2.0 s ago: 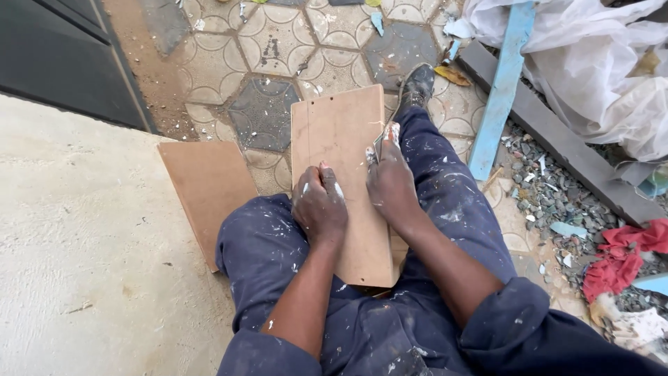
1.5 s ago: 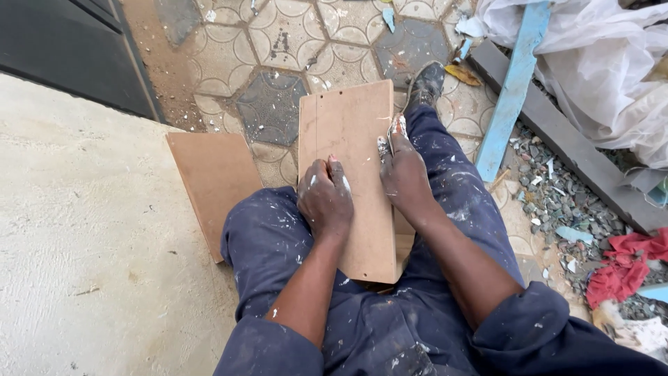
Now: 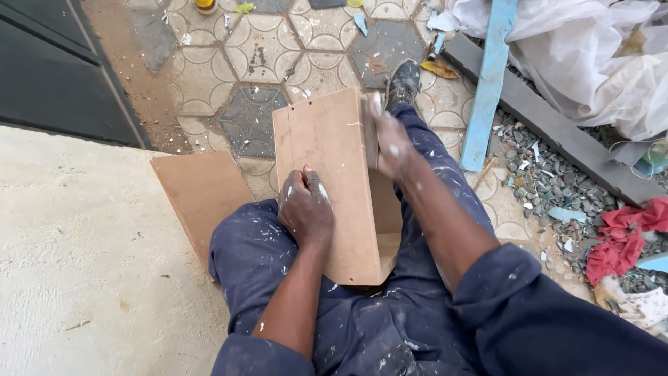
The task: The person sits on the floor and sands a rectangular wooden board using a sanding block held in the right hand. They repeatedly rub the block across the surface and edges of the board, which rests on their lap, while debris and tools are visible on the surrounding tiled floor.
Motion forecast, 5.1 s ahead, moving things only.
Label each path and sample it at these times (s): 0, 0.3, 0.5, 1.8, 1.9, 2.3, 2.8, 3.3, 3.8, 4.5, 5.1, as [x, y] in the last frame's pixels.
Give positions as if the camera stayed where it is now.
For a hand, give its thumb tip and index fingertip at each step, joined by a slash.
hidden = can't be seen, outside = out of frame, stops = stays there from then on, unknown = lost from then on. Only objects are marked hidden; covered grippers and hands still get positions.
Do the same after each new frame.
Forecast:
sandpaper-wrapped sanding block: [372, 123] [364, 108] [370, 141] [366, 153] [363, 130] [360, 152] [374, 178] [374, 200] [349, 123] [365, 138] [363, 120]
right hand: [378, 98]/[355, 113] [366, 98]/[352, 106] [372, 120]/[366, 119] [356, 168]/[356, 162] [352, 133]/[354, 133] [355, 160]/[352, 155] [359, 205]/[342, 180] [361, 230]/[350, 202] [338, 146]/[343, 107] [353, 158]/[371, 130] [353, 125]/[361, 120]

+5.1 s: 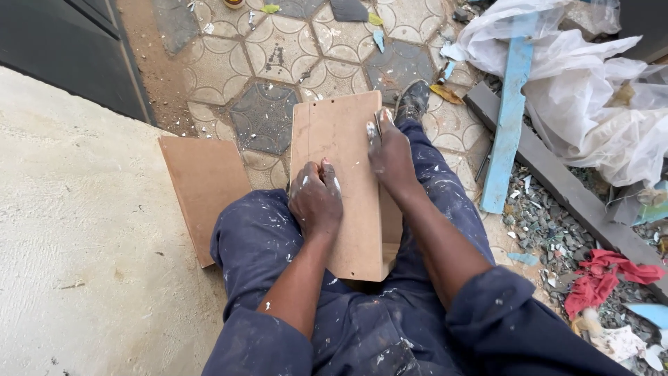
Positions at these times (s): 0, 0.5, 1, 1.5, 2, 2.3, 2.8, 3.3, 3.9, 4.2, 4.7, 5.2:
sandpaper-wrapped sanding block: [378, 127] [374, 116] [368, 107] [364, 128] [377, 165] [377, 145] [377, 153] [381, 147] [369, 131] [371, 137] [394, 137] [383, 138]
left hand: [326, 163]/[323, 176] [322, 163]/[320, 176] [318, 165]/[316, 179] [316, 167]/[314, 183] [316, 168]/[314, 183] [317, 165]/[316, 179] [321, 165]/[318, 178] [327, 166]/[323, 179] [323, 164]/[320, 178] [322, 167]/[320, 180] [381, 197]/[360, 167] [382, 109]/[359, 91]
right hand: [368, 131]/[375, 128] [368, 123]/[371, 127] [366, 111]/[366, 113] [364, 141]/[361, 139] [378, 149]/[368, 158] [386, 130]/[372, 138] [370, 157]/[366, 153] [375, 149]/[382, 158] [356, 140]/[366, 128] [359, 143]/[369, 127] [391, 128]/[388, 129] [379, 127]/[374, 132]

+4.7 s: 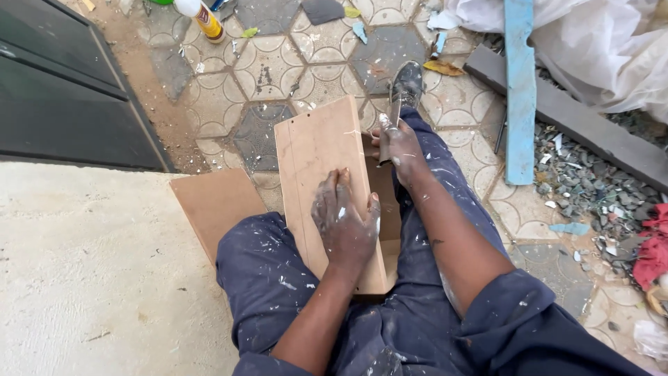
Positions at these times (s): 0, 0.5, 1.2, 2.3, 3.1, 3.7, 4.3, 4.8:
open wooden box made of boards: [335, 194] [338, 200] [339, 205] [345, 210] [326, 196] [331, 190] stops
sandpaper-wrapped sanding block: [390, 129] [376, 134] [364, 192] [363, 184] [383, 155] [362, 166] [360, 158] [363, 145]
left hand: [373, 198]/[346, 171] [357, 110]/[336, 96] [343, 121]/[334, 98] [359, 193]/[343, 170] [329, 149]/[325, 125] [308, 125]/[317, 118] [307, 123]/[315, 116] [318, 131]/[320, 112]
right hand: [384, 122]/[384, 122] [369, 124]/[368, 129] [349, 203]/[364, 183] [360, 191]/[353, 190] [387, 139]/[371, 145] [335, 164]/[360, 156] [331, 163]/[361, 138] [339, 129]/[361, 126]

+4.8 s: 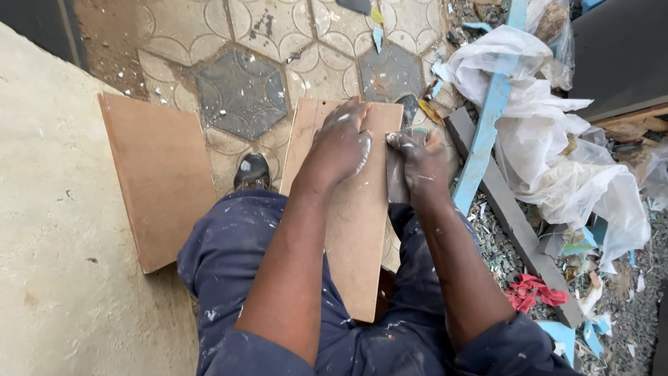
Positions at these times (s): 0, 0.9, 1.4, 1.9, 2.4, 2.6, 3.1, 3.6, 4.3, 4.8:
open wooden box made of boards: [344, 203] [340, 203] [340, 205] [336, 207] [336, 207] [334, 207] stops
sandpaper-wrapped sanding block: [401, 167] [411, 141] [413, 138] [410, 139] [410, 138] [396, 138] [401, 139] [398, 172] [364, 125] [361, 134]
left hand: [365, 130]/[364, 106] [366, 157]/[360, 109] [360, 156]/[320, 105] [351, 157]/[320, 108] [347, 156]/[317, 108] [346, 153]/[316, 108] [361, 161]/[312, 111] [348, 139]/[307, 111] [333, 128]/[298, 102] [327, 129]/[295, 102]
right hand: [384, 137]/[403, 144] [390, 143]/[400, 121] [389, 146]/[395, 114] [392, 148]/[392, 116] [395, 158]/[393, 127] [377, 145]/[379, 114] [385, 153]/[384, 107] [382, 156]/[397, 157] [372, 109]/[376, 106] [353, 125]/[388, 106]

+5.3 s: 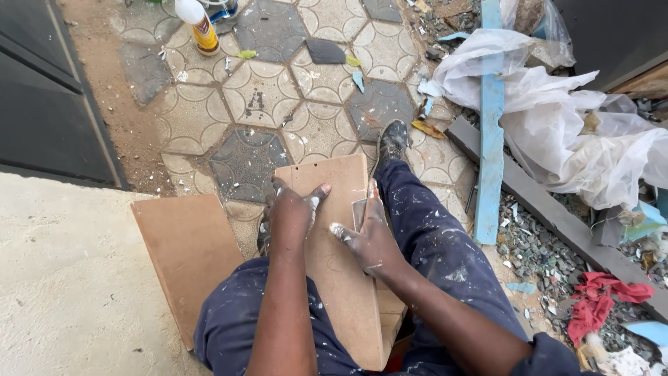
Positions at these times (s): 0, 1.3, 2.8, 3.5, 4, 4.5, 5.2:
open wooden box made of boards: [338, 257] [333, 269] stops
sandpaper-wrapped sanding block: [360, 214] [378, 216] [361, 222] [336, 215] [331, 216] [343, 225] [346, 237]
left hand: [327, 182]/[273, 179] [363, 211]/[316, 165] [331, 171]/[320, 172] [318, 170]/[321, 168] [313, 165]/[314, 165] [309, 164]/[306, 181] [309, 165]/[308, 179]
right hand: [338, 231]/[353, 213] [376, 199]/[365, 201] [362, 210]/[359, 215] [340, 225]/[327, 206] [335, 231]/[323, 209] [336, 211]/[329, 192] [328, 196]/[324, 197]

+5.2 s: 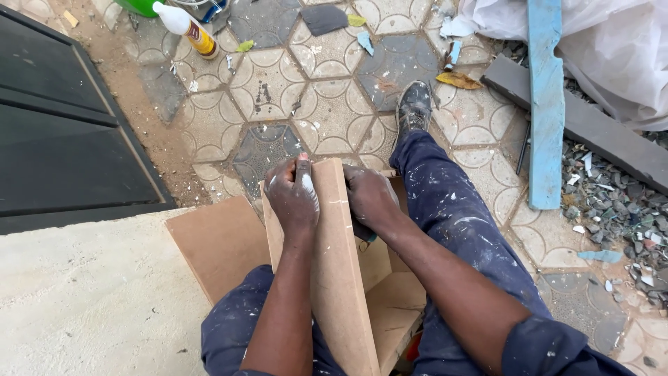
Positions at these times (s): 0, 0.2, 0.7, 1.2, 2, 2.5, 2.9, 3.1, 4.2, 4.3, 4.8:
open wooden box made of boards: [340, 263] [340, 264] [345, 262] [348, 256] [336, 251] [335, 246] [336, 250] stops
sandpaper-wrapped sanding block: [361, 222] [362, 219] [402, 161] [372, 221] [354, 215] [346, 195] [363, 203] [342, 188] [354, 168] [357, 199] [350, 197]
left hand: [304, 157]/[309, 170] [307, 158]/[309, 171] [348, 188]/[322, 155] [346, 154]/[332, 156] [322, 209]/[311, 191] [322, 203]/[313, 186] [300, 209]/[307, 189] [302, 206]/[304, 187] [315, 203]/[304, 189] stops
right hand: [335, 183]/[335, 182] [337, 184]/[332, 172] [402, 147]/[409, 138] [359, 206]/[357, 196] [347, 229]/[348, 219] [349, 211]/[339, 182] [378, 227]/[358, 199] [343, 194]/[334, 187] [372, 173]/[347, 159] [377, 211]/[349, 186] [341, 208]/[337, 179]

